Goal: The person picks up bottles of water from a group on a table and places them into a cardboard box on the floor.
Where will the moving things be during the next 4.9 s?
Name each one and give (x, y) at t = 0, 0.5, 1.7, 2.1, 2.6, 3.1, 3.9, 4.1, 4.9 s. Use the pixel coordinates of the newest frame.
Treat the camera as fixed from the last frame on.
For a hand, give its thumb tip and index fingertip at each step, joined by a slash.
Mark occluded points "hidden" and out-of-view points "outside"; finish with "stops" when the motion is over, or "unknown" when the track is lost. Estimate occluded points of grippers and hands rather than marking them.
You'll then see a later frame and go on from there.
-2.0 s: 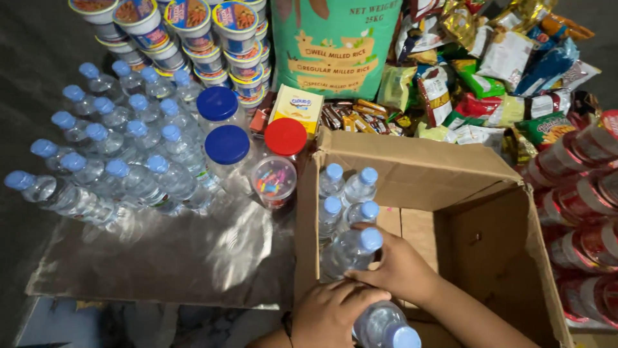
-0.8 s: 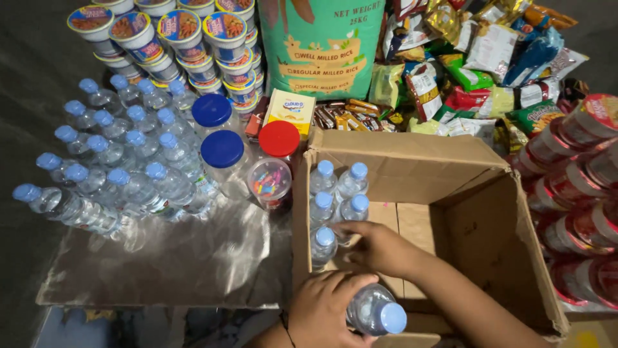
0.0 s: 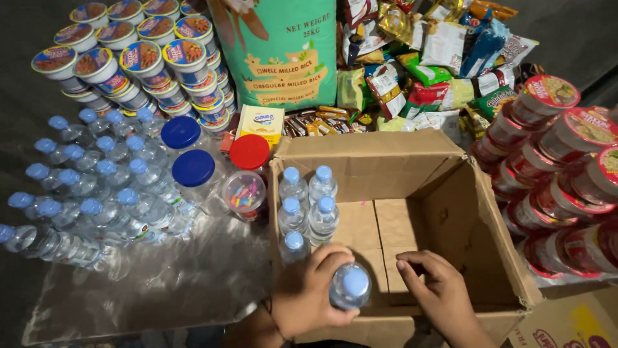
clear water bottle with blue cap: (350, 286) (346, 247) (330, 249) (328, 247) (320, 248) (320, 242) (329, 249) stops
clear water bottle with blue cap: (120, 222) (120, 222) (120, 222) (120, 222) (120, 222) (120, 222) (120, 222) (123, 196) (153, 210)
clear water bottle with blue cap: (154, 214) (154, 214) (154, 214) (154, 214) (154, 214) (154, 214) (154, 214) (154, 214) (153, 198)
left hand: (353, 312)/(349, 258) (346, 271)/(350, 225) (332, 253)/(335, 228) (331, 249)/(332, 226) (325, 254)/(319, 228) (320, 252)/(314, 236) (111, 196)/(97, 178) (122, 189)/(100, 166) (151, 216)/(129, 185)
right hand: (401, 267)/(400, 261) (399, 265)/(398, 260) (395, 266)/(393, 261) (394, 267)/(392, 263) (384, 271)/(382, 266) (380, 270)/(379, 263) (165, 195)/(172, 177) (154, 195)/(174, 167) (156, 219)/(170, 179)

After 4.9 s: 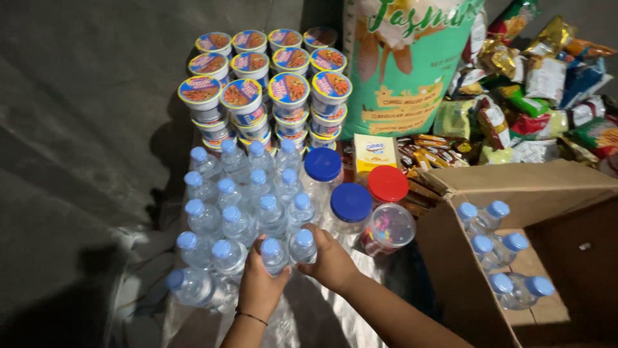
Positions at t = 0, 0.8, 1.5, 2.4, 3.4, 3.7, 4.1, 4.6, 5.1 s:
clear water bottle with blue cap: (273, 259) (299, 277) (524, 283) (567, 325) (527, 312) (514, 319) (492, 318) (485, 322) (487, 322)
clear water bottle with blue cap: (303, 248) (401, 269) outside outside (610, 321) (603, 316) (602, 317) (600, 314) (580, 314)
left hand: (289, 267)/(261, 235) (320, 294)/(287, 257) (565, 323)/(508, 248) outside/(577, 288) (560, 337)/(538, 287) outside/(527, 300) outside/(504, 299) (499, 334)/(493, 310) (503, 334)/(493, 311)
right hand: (299, 270)/(306, 226) (382, 292)/(406, 237) outside outside outside/(572, 291) (587, 344)/(568, 286) (585, 344)/(568, 285) (584, 343)/(567, 284) (576, 340)/(545, 282)

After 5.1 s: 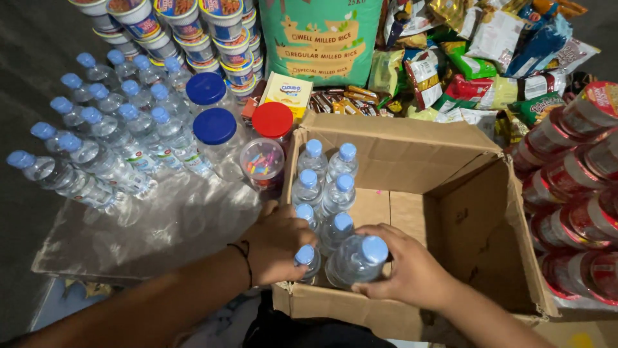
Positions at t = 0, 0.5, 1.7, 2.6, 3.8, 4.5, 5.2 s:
clear water bottle with blue cap: (306, 263) (303, 264) (301, 264) (302, 263) hidden hidden (267, 235)
clear water bottle with blue cap: (355, 261) (333, 273) (331, 276) (331, 273) hidden hidden hidden
clear water bottle with blue cap: (60, 178) (60, 178) (60, 178) (60, 178) (60, 178) outside outside
clear water bottle with blue cap: (102, 164) (102, 164) (102, 164) (102, 164) (102, 164) (98, 130) (107, 150)
left hand: (302, 272)/(307, 251) (300, 274)/(306, 248) (300, 275)/(306, 252) (301, 273)/(306, 251) (98, 135)/(69, 113) (93, 146)/(59, 120) (122, 169)/(98, 147)
right hand: (359, 290)/(358, 234) (349, 292)/(324, 253) (346, 291)/(322, 263) (340, 292)/(320, 262) (126, 146)/(141, 114) (106, 144)/(124, 117) (117, 170)/(125, 133)

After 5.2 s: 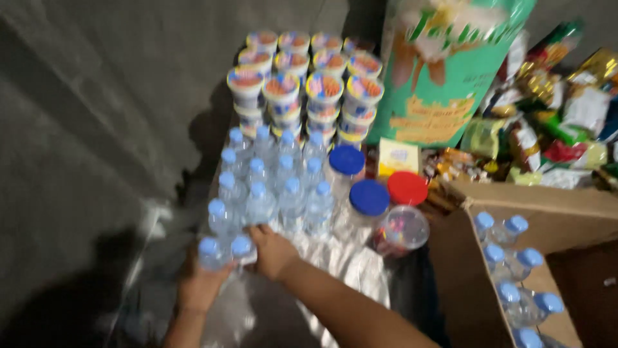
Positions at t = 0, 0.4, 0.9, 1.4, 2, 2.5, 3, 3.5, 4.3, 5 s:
clear water bottle with blue cap: (212, 255) (212, 263) (213, 278) (396, 288) (597, 328) outside outside outside outside outside
clear water bottle with blue cap: (243, 250) (245, 260) (264, 270) outside outside outside outside (513, 242) (489, 237) (487, 239)
left hand: (234, 264)/(204, 243) (235, 271)/(209, 248) (236, 285)/(206, 258) (408, 308)/(350, 249) outside/(550, 285) outside/(581, 319) outside/(586, 323) outside/(568, 326) outside/(559, 327) outside/(556, 334)
right hand: (247, 270)/(247, 227) (247, 279)/(246, 236) (264, 292)/(266, 244) (583, 333)/(583, 251) outside outside (606, 300)/(608, 249) (504, 259)/(498, 224) (474, 252)/(482, 218) (480, 253)/(484, 219)

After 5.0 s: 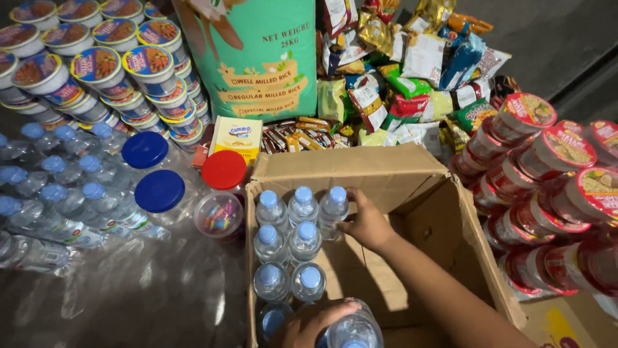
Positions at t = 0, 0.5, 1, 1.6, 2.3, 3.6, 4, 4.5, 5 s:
clear water bottle with blue cap: (353, 331) (350, 315) (368, 281) (347, 232) stops
clear water bottle with blue cap: (333, 212) (348, 201) stops
left hand: (348, 346)/(350, 306) (344, 326)/(349, 299) (371, 306)/(372, 259) (343, 253)/(346, 209) (344, 243)/(340, 212) (346, 283)/(337, 258) (345, 311)/(342, 293) (331, 278)/(325, 273) (287, 265)/(294, 263)
right hand: (337, 225)/(349, 191) (424, 266)/(430, 240) (431, 287)/(438, 267) (434, 286)/(437, 269) (433, 287)/(435, 277) (432, 292)/(431, 285) (391, 287)/(389, 281) unknown

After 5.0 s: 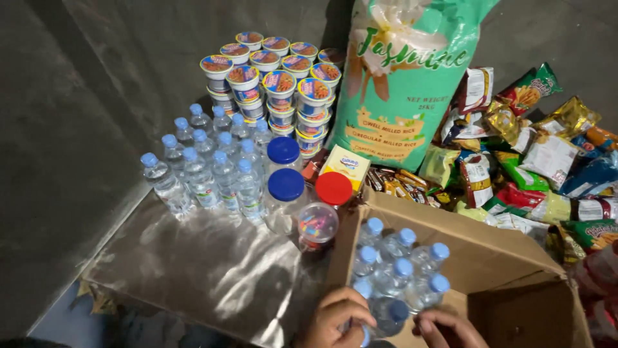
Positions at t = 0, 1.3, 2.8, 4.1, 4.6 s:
clear water bottle with blue cap: (168, 185) (154, 189) (162, 222) outside hidden
clear water bottle with blue cap: (201, 179) (187, 186) (230, 236) outside outside
left hand: (357, 323)/(367, 323) (183, 209)/(176, 184) (202, 257)/(179, 212) outside/(373, 343) unknown

